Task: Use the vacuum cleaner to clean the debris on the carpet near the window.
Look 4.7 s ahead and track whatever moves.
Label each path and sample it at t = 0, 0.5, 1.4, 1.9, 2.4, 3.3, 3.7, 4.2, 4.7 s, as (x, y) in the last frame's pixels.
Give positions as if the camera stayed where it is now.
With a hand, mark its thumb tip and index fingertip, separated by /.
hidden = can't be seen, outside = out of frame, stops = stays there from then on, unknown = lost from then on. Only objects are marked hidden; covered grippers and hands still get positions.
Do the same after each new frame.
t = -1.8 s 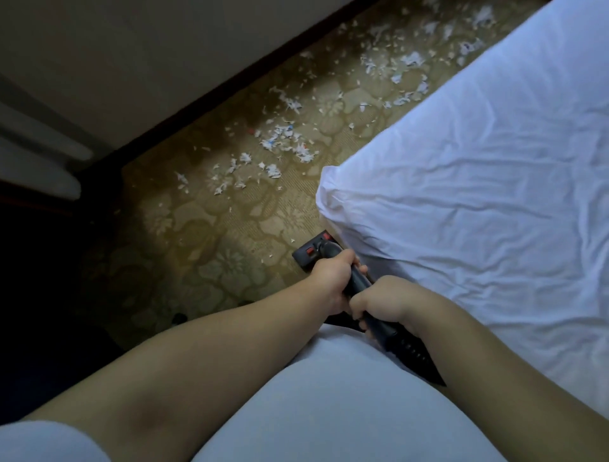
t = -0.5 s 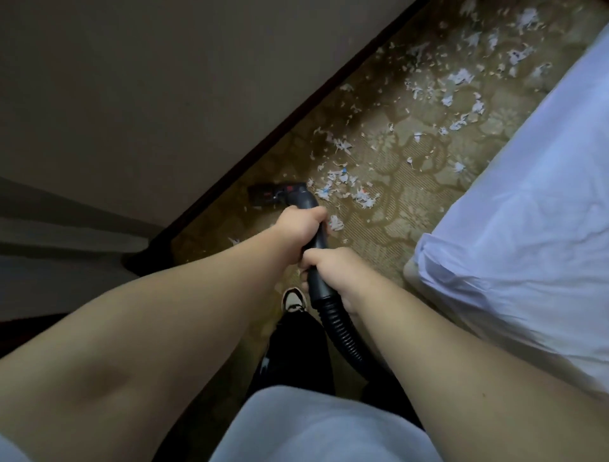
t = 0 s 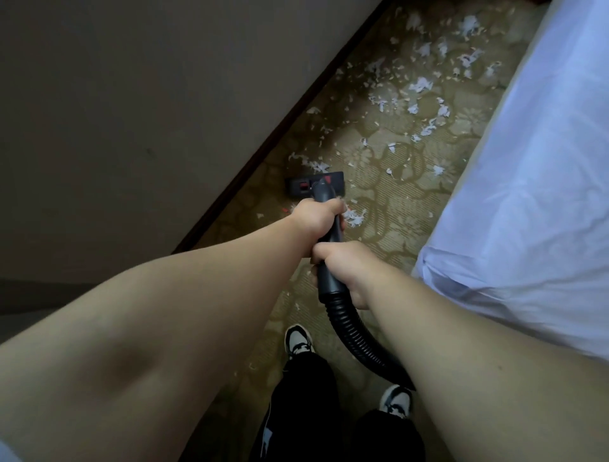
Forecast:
black vacuum cleaner wand with floor nozzle: (329, 219) (402, 375) (366, 165) (331, 195) (344, 285) (364, 146) (325, 179) (311, 306) (465, 457)
left hand: (342, 211)/(342, 218) (412, 352)/(411, 365) (379, 150)/(376, 156) (342, 190)/(339, 195) (365, 298)/(357, 300) (374, 137)/(373, 141) (334, 176)/(332, 181) (323, 300)/(320, 304) (464, 428)/(465, 433)
right hand: (313, 261)/(311, 257) (380, 437)/(380, 437) (341, 189)/(341, 194) (316, 237)/(317, 238) (340, 373)/(339, 376) (346, 168)/(346, 171) (316, 222)/(315, 226) (322, 371)/(319, 373) outside

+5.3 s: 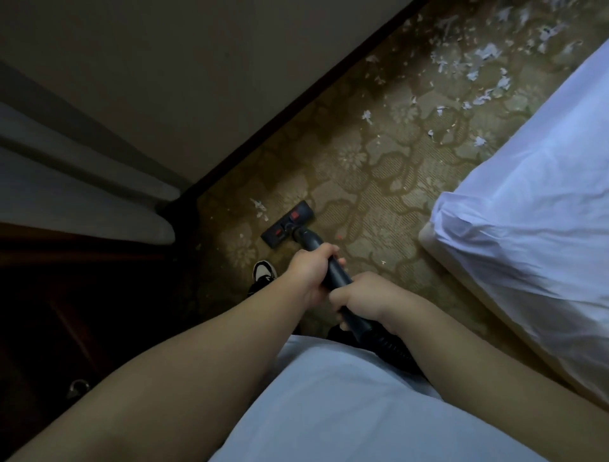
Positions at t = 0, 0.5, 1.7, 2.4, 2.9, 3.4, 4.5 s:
black vacuum cleaner wand with floor nozzle: (330, 267) (200, 205) (309, 285) (178, 276) (208, 298) (362, 288) (329, 252)
left hand: (337, 252)/(336, 255) (204, 187)/(206, 192) (315, 270)/(312, 274) (175, 263)/(179, 264) (207, 281)/(211, 284) (355, 270)/(362, 275) (331, 231)/(334, 237)
right hand: (334, 306)/(334, 309) (200, 231)/(206, 233) (341, 323)/(344, 323) (182, 301)/(199, 291) (233, 314)/(237, 317) (394, 311)/(399, 309) (347, 287)/(354, 291)

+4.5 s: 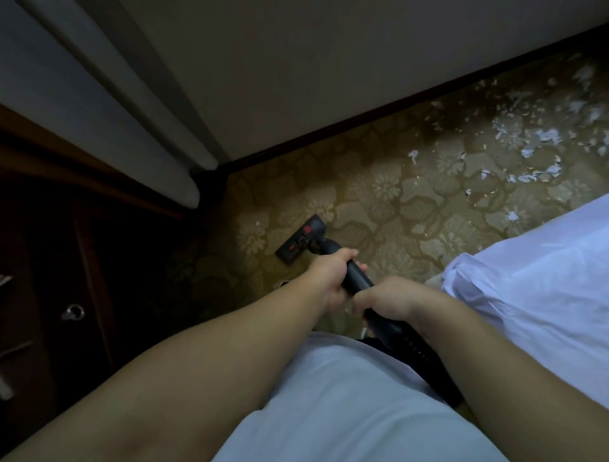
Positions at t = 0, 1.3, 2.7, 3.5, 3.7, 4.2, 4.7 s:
black vacuum cleaner wand with floor nozzle: (349, 273) outside (445, 307) (544, 154) (535, 103) outside (576, 49)
left hand: (357, 254)/(358, 261) outside (458, 299)/(453, 302) (546, 156)/(546, 158) (540, 106)/(533, 113) (591, 7)/(571, 18) (585, 66)/(575, 66)
right hand: (357, 312)/(362, 319) outside (430, 333)/(424, 336) (539, 162)/(527, 172) (526, 103)/(516, 115) outside (553, 38)/(549, 37)

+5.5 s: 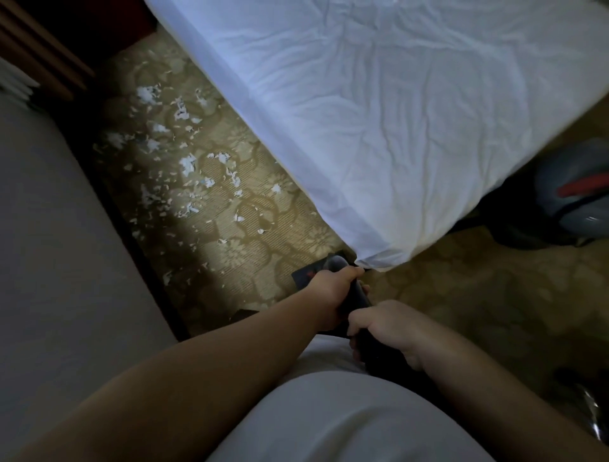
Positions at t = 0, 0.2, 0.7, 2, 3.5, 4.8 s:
black vacuum cleaner wand with floor nozzle: (352, 293) (328, 264) (197, 165) (95, 158) (269, 160) (169, 102)
left hand: (363, 272)/(362, 286) (338, 245)/(336, 255) (212, 156)/(210, 164) (106, 149)/(111, 157) (277, 154)/(273, 158) (180, 97)/(181, 105)
right hand: (352, 338)/(354, 346) (326, 301)/(329, 310) (177, 182)/(184, 194) (90, 173)/(93, 178) (262, 178)/(267, 189) (156, 112)/(163, 120)

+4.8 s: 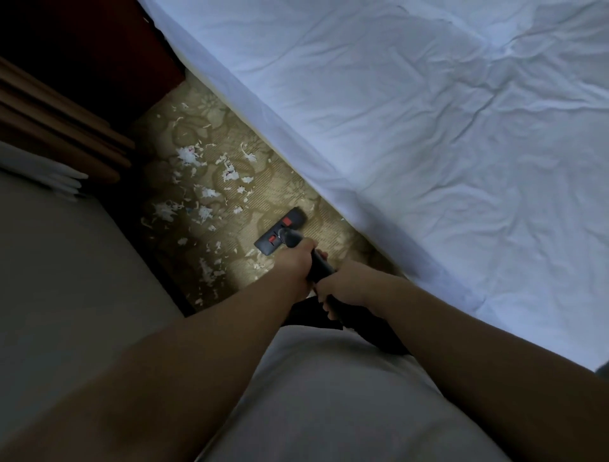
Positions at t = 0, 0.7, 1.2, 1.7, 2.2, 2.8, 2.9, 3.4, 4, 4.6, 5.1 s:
black vacuum cleaner wand with floor nozzle: (317, 265) (534, 417) (531, 406) (370, 269) (379, 280) outside outside outside outside outside outside
left hand: (318, 245)/(317, 252) (523, 383)/(519, 389) (535, 378)/(526, 388) (372, 250)/(370, 255) (387, 265)/(384, 271) (553, 443)/(549, 459) outside outside outside outside (267, 449)/(270, 449)
right hand: (323, 299)/(326, 302) outside outside (373, 306)/(375, 313) (376, 314)/(377, 319) outside outside outside outside outside outside

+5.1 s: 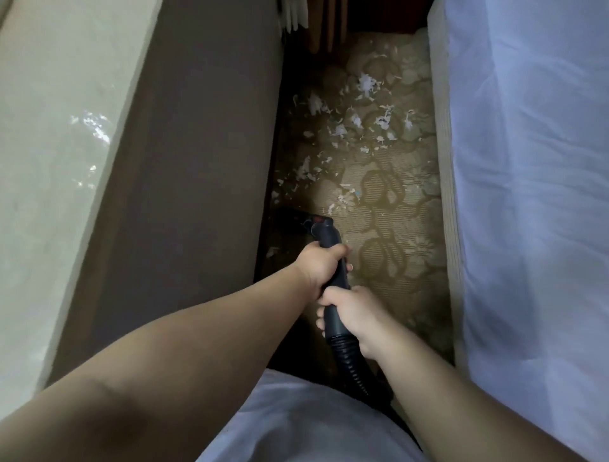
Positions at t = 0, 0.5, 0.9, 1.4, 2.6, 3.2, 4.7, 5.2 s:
black vacuum cleaner wand with floor nozzle: (335, 267) (316, 171) (318, 196) (363, 302) (442, 336) (379, 171) outside (459, 39)
left hand: (349, 248)/(344, 255) (328, 150)/(326, 160) (335, 178)/(331, 187) (375, 279)/(369, 292) (450, 307)/(443, 314) (388, 163)/(384, 170) outside/(418, 11) (468, 45)/(456, 58)
right hand: (321, 305)/(320, 306) (299, 194)/(298, 196) (297, 221)/(298, 221) (343, 344)/(342, 347) (439, 382)/(432, 381) (361, 188)/(358, 196) outside/(411, 1) (456, 36)/(452, 48)

